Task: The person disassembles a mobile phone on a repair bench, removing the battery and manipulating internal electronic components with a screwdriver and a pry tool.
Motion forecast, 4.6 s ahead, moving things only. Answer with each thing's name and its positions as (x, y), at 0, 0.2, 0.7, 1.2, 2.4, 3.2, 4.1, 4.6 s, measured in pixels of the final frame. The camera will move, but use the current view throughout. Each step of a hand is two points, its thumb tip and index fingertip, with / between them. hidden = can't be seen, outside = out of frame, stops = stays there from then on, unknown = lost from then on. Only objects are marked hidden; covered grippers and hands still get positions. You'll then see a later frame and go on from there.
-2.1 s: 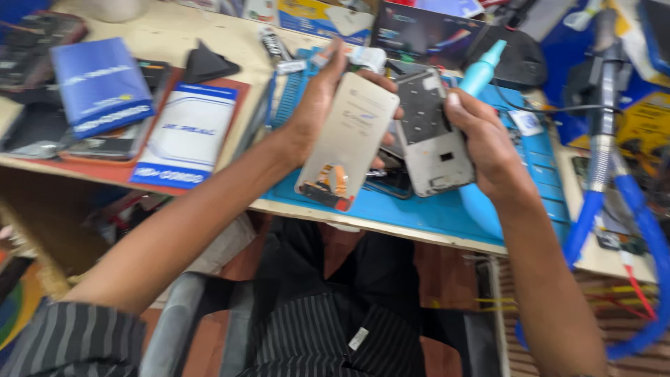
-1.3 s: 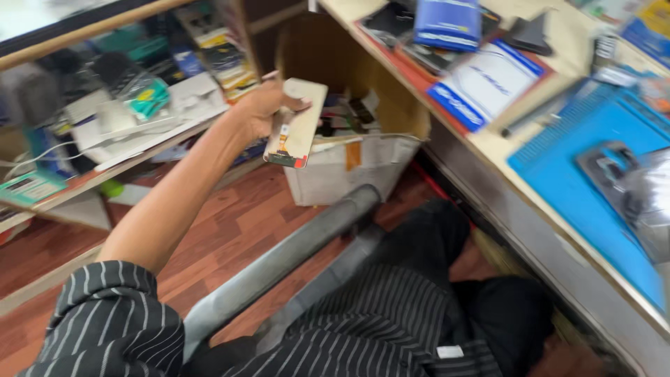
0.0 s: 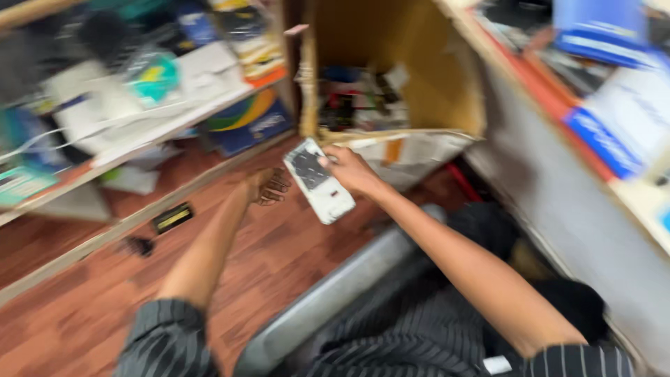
silver and black phone midframe: (318, 181) (325, 185) (374, 177) (406, 254) (396, 250) (395, 266) (382, 166) (384, 179)
silver phone battery with yellow edge: hidden hidden hidden (369, 142) (377, 155) (367, 126) (373, 108) (373, 108)
dark phone rear housing with camera cutout: (626, 171) (626, 171) (626, 171) (626, 171) (329, 139) (319, 119) (323, 101) (323, 101)
left hand: (275, 160)/(281, 175) (291, 175)/(296, 187) (337, 104)/(360, 154) (403, 199)/(401, 245) (399, 202)/(399, 237) (389, 225)/(393, 256) (369, 129)/(379, 149) (364, 153)/(371, 145)
right hand: (322, 163)/(320, 159) (324, 157)/(310, 158) (365, 147)/(362, 148) (378, 168)/(377, 128) (392, 181)/(379, 130) (374, 152)/(370, 105) (471, 117)/(460, 102) (481, 104)/(469, 93)

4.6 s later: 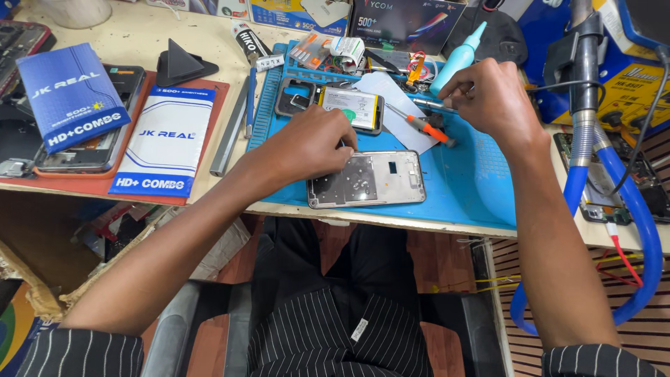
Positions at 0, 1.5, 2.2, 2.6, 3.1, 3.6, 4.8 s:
silver and black phone midframe: (366, 179) (381, 182) (391, 179) (392, 172) (386, 169) (378, 173) (375, 174)
blue-handled brush tool: (251, 98) (251, 110) (447, 88) (491, 82) (478, 91) (425, 159) (414, 182)
left hand: (344, 154)/(352, 146) (346, 162)/(359, 157) (365, 165)/(361, 149) (391, 115)/(403, 103) (383, 144)/(401, 116) (379, 144)/(400, 119) (373, 159)/(385, 127)
right hand: (458, 99)/(446, 89) (262, 110)/(248, 106) (438, 83)/(425, 68) (448, 79)/(430, 81) (456, 94)/(434, 104) (385, 171)/(384, 165) (372, 183)/(373, 176)

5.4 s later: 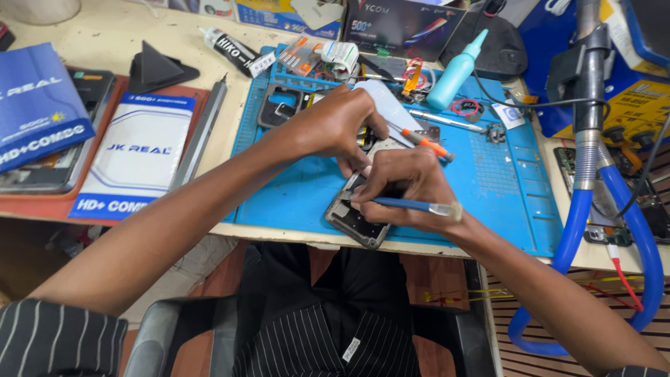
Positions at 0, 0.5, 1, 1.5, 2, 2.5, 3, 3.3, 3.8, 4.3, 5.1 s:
blue-handled brush tool: (406, 204) (413, 183) (408, 185) (405, 196) (412, 185) (415, 173) (410, 175) (405, 189) (414, 173) (421, 162) (423, 165)
left hand: (366, 167)/(376, 133) (365, 165)/(377, 132) (367, 166)/(381, 132) (369, 165)/(382, 137) (369, 161)/(383, 133) (371, 162)/(386, 140) (367, 162)/(380, 139) (365, 162)/(378, 138) (379, 151)/(379, 133) (371, 158)/(384, 136) (352, 198)/(380, 139)
right hand: (364, 196)/(367, 191) (364, 190)/(365, 184) (364, 192)/(368, 187) (365, 190)/(368, 183) (368, 184)/(369, 177) (365, 187)/(367, 182) (362, 193)/(360, 185) (362, 193)/(360, 182) (372, 180)/(376, 175) (381, 167)/(383, 160) (386, 166)/(388, 156)

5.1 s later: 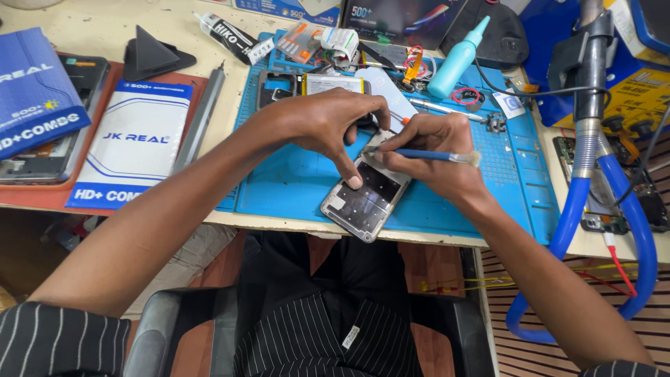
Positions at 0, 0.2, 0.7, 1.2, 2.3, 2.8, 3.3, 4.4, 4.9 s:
blue-handled brush tool: (424, 155) (424, 156) (412, 155) (461, 124) hidden (457, 150) (493, 180) stops
slim silver metal pry tool: (448, 111) (448, 111) (448, 111) hidden (433, 103) (402, 124) (437, 91) (530, 53) (456, 80)
left hand: (352, 188)/(381, 128) (352, 188)/(382, 126) (357, 187)/(388, 122) (357, 191)/(395, 110) (398, 134)/(390, 95) (377, 94)/(381, 89) (380, 98)/(388, 92) (395, 123)/(389, 127) (398, 106)/(410, 83)
right hand: (387, 155)/(389, 145) (386, 153)/(390, 147) (377, 148)/(378, 139) (423, 124)/(426, 114) (456, 113)/(457, 102) (441, 125)/(439, 110) (453, 80)/(446, 75) (578, 25)/(559, 36) (453, 85)/(433, 78)

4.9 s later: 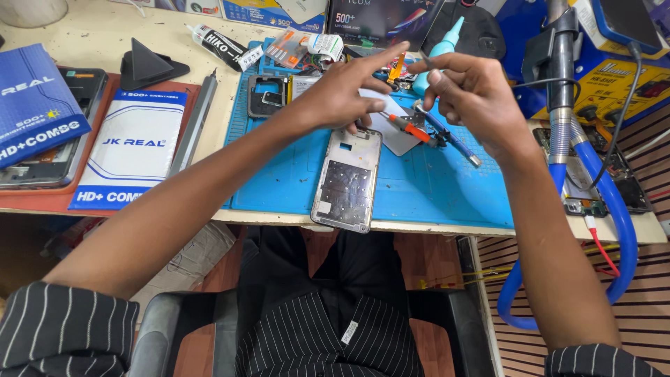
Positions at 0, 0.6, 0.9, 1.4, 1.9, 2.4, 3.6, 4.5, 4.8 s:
silver and black phone midframe: (348, 179) (348, 179) (348, 174) (383, 145) (358, 154) (352, 157) (347, 154) stops
slim silver metal pry tool: (431, 68) (421, 109) (408, 107) (411, 107) (362, 134) (350, 144) (355, 143) (348, 145) (354, 142)
left hand: (382, 98)/(392, 76) (298, 193)/(387, 161) (309, 191)/(366, 145) (386, 182)/(356, 125) (323, 130)/(339, 121) (323, 135)/(339, 127) (340, 127)/(349, 125) (354, 122)/(360, 112) (354, 123)/(355, 111)
right hand: (430, 74)/(413, 69) (404, 116)/(403, 115) (406, 106)/(393, 116) (406, 116)/(399, 106) (347, 144)/(340, 131) (336, 150)/(327, 139) stops

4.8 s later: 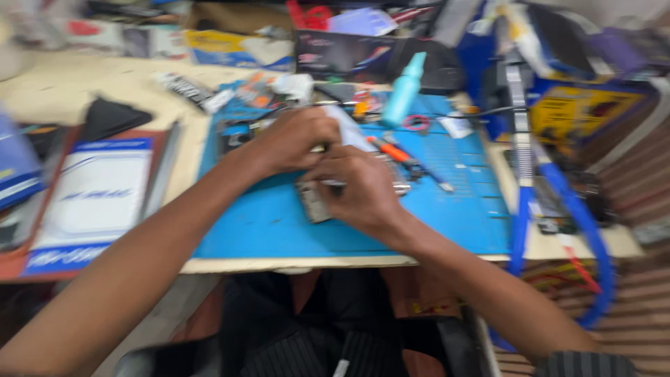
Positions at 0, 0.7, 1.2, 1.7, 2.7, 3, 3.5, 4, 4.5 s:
left hand: (332, 162)/(332, 151) (326, 166)/(338, 160) (324, 161)/(333, 160) (317, 168)/(340, 154) (316, 170)/(344, 154) (317, 171)/(347, 150) (311, 170)/(348, 149) (310, 166)/(332, 163) (317, 170)/(339, 159)

